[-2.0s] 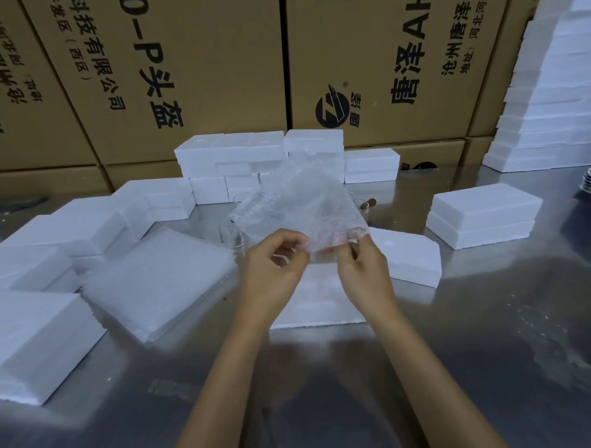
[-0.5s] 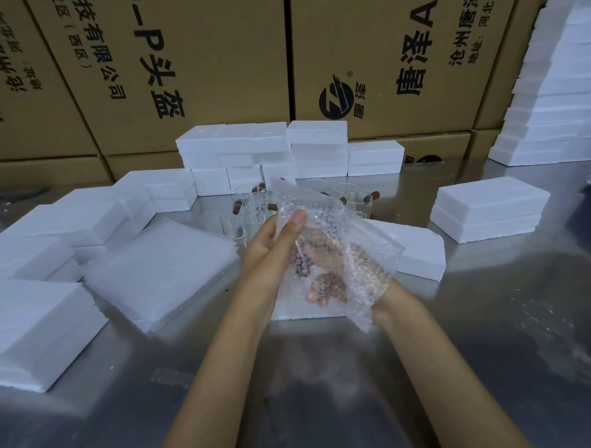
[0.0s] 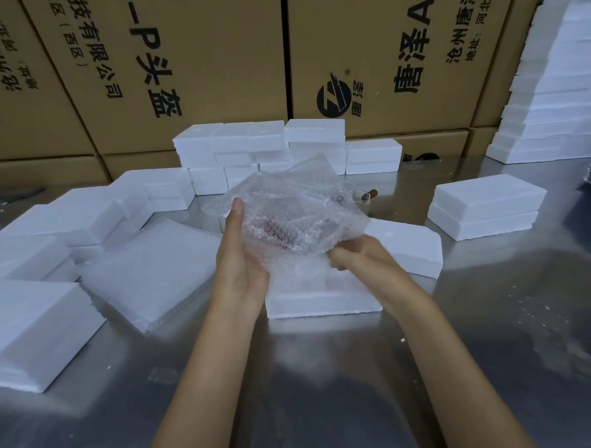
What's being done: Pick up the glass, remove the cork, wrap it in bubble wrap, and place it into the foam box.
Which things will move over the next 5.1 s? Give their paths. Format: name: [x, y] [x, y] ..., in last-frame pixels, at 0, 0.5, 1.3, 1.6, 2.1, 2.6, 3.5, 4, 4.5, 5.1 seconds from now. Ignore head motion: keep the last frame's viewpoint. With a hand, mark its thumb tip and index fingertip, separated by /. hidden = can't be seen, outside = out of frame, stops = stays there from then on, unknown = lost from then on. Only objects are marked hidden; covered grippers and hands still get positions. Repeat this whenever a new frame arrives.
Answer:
glass cup with wooden handle: [263, 226] [312, 240] [305, 303] [299, 288] [312, 297] [312, 302] [319, 302] [315, 303] [317, 301] [283, 247]
bubble wrap sheet: [291, 214] [333, 206] [312, 280] [311, 261] [318, 270] [313, 291] [319, 296] [315, 298] [319, 296] [285, 246]
white foam box base: [321, 288] [321, 288] [321, 288] [321, 288] [321, 288] [321, 288] [321, 288] [321, 288] [321, 288] [318, 273]
left hand: [245, 200]/[265, 197] [296, 233]/[293, 215] [291, 301]/[292, 280] [289, 291]/[283, 262] [322, 309]/[322, 273] [303, 283]/[312, 266] [297, 292]/[311, 299] [294, 279]/[323, 277] [302, 275]/[314, 272] [292, 260]/[278, 227]
right hand: [322, 256]/[323, 256] [348, 220]/[340, 218] [320, 277]/[314, 277] [305, 257]/[298, 250] [331, 241]/[324, 257] [325, 285]/[325, 281] [335, 259]/[323, 271] [325, 274]/[320, 297] [345, 281]/[335, 281] [343, 278]/[338, 266]

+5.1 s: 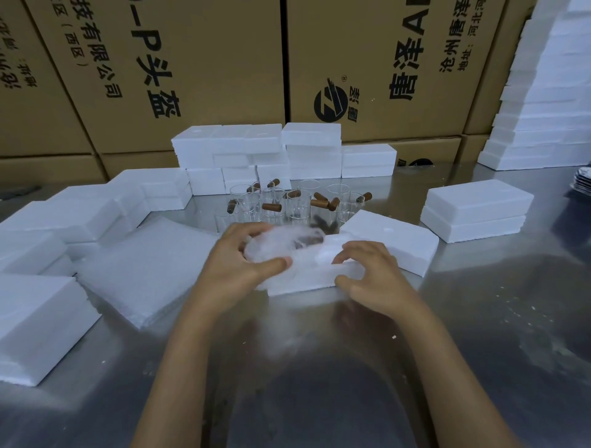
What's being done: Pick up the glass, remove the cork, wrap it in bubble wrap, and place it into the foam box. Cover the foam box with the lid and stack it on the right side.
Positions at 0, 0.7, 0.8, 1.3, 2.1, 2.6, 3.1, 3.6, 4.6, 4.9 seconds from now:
glass cup with wooden handle: [279, 245] [290, 256] [290, 256] [291, 259] [299, 257] [299, 257] [299, 257] hidden hidden hidden
bubble wrap sheet: [281, 244] [290, 254] [290, 254] [291, 257] [299, 256] [299, 256] [299, 256] hidden hidden hidden
white foam box base: [312, 269] [305, 280] [305, 279] [308, 280] [314, 278] [314, 278] [315, 276] [315, 285] stops
white foam lid: [392, 239] [392, 239] [392, 239] [392, 239] [379, 241] [376, 243] [387, 224] [314, 239] [314, 249] [313, 249]
left hand: [287, 257]/[274, 225] [296, 267]/[280, 230] [296, 269]/[279, 233] [296, 268]/[279, 234] [278, 246]/[279, 233] [276, 247]/[279, 235] [276, 247]/[282, 240] [256, 218]/[269, 218] [277, 249]/[265, 229] [276, 249]/[271, 233]
right hand: [337, 276]/[332, 266] [324, 284]/[326, 281] [325, 284]/[327, 280] [325, 284]/[330, 283] [379, 258]/[411, 243] [376, 265]/[412, 248] [384, 242]/[426, 227] [334, 270]/[348, 216] [341, 240]/[348, 216] [343, 239]/[349, 216]

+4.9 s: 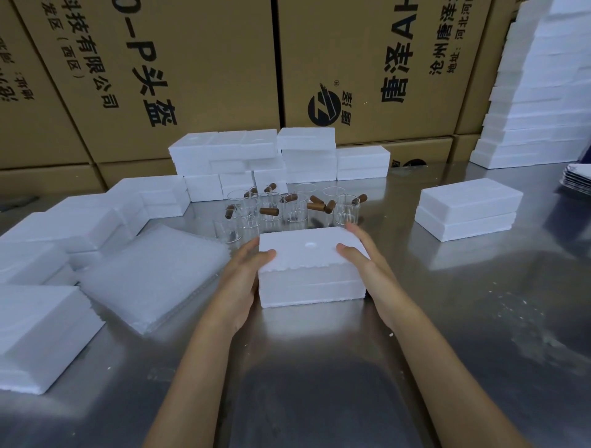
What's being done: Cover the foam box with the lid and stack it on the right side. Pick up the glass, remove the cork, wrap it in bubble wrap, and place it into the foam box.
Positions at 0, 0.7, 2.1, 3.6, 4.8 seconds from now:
white foam box base: [312, 290] [311, 289] [455, 279] [478, 237] [478, 237]
white foam lid: [310, 252] [309, 252] [449, 247] [482, 212] [482, 212]
white foam box base: [308, 156] [308, 156] [308, 156] [308, 156] [324, 141]
white foam lid: [307, 138] [307, 138] [307, 138] [307, 138] [329, 123]
left hand: [275, 252]/[269, 237] [274, 250]/[266, 227] [435, 268]/[407, 231] [307, 193]/[312, 185] [303, 157]/[299, 150]
right hand: [339, 241]/[344, 218] [337, 244]/[342, 220] [491, 237]/[490, 234] [350, 181]/[358, 166] [344, 119]/[354, 130]

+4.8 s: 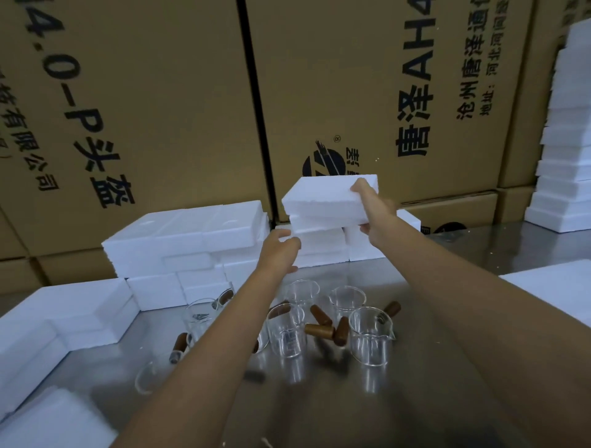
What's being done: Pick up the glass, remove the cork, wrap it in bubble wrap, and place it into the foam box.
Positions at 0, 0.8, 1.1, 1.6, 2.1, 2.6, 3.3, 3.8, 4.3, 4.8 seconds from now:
glass cup with wooden handle: [371, 336] [371, 336] [371, 336] [371, 336] [371, 336] [369, 339] outside outside outside outside
left hand: [296, 243]/[291, 231] outside outside outside outside outside outside outside outside outside
right hand: [351, 187]/[367, 198] outside outside outside outside [381, 369]/[382, 341] outside outside outside outside

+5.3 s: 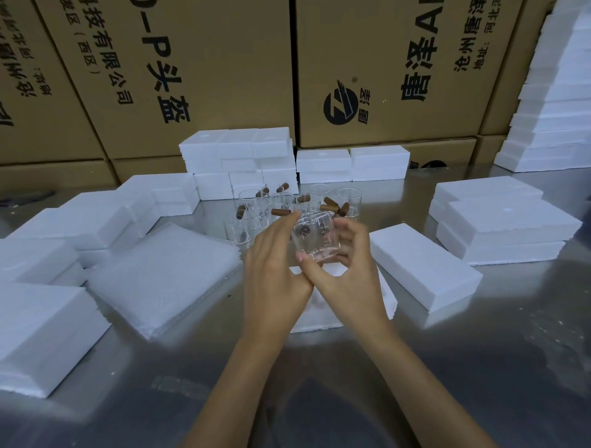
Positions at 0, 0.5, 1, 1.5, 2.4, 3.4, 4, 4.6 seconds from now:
glass cup with wooden handle: [317, 236] [330, 232] [311, 234] [320, 236] [315, 238] [324, 236] [315, 238] [338, 227]
left hand: [305, 263]/[297, 213] [325, 256]/[290, 210] [319, 249]/[295, 217] [321, 256]/[300, 217] [320, 255]/[298, 218] [319, 258]/[305, 219] [289, 226]/[301, 234] [182, 268]/[181, 257]
right hand: [297, 256]/[330, 220] [340, 234]/[318, 233] [303, 256]/[333, 220] [326, 247]/[314, 242] [305, 250]/[333, 217] [354, 234]/[349, 232] [339, 239]/[334, 253] [352, 237]/[345, 250]

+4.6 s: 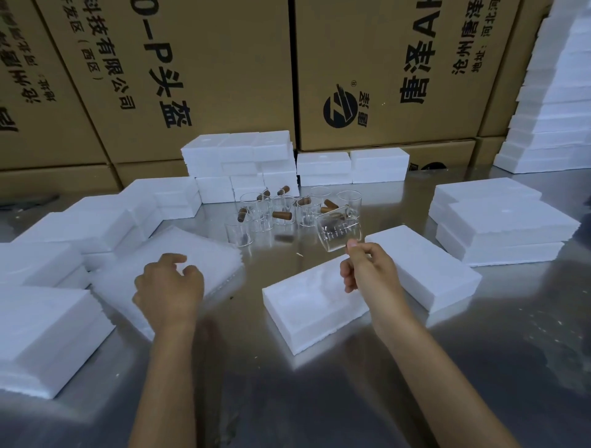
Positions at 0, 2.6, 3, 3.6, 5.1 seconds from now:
glass cup with wooden handle: [338, 229] hidden hidden [298, 238] [319, 250]
bubble wrap sheet: [171, 270] [319, 241] [353, 242] [326, 253] [336, 231]
left hand: [184, 271]/[183, 260] [248, 218]/[255, 209] [293, 245]/[302, 239] [299, 231]/[284, 199] [319, 261]/[312, 233]

